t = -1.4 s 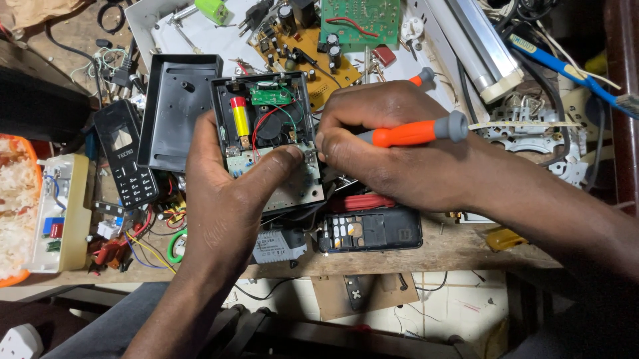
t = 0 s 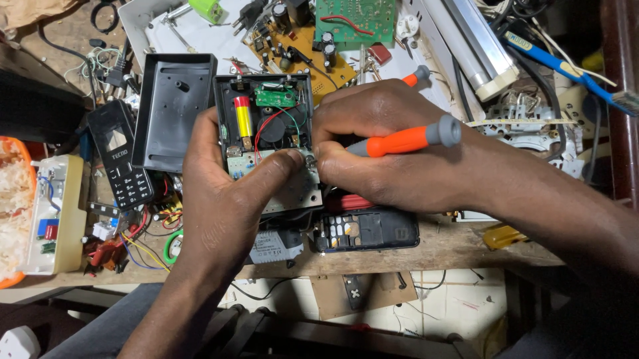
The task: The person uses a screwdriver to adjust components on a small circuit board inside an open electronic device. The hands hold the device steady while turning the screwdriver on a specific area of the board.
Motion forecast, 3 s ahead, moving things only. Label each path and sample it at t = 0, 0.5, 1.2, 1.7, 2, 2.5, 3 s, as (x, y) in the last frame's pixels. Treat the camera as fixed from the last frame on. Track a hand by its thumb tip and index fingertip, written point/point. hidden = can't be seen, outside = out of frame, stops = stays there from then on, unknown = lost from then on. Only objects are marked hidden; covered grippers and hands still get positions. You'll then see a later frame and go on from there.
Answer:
right hand: (328, 153)/(346, 170) (323, 145)/(343, 166) (320, 141)/(342, 164) (328, 143)/(342, 160) (331, 142)/(347, 163) (323, 145)/(336, 169) (318, 142)/(338, 167)

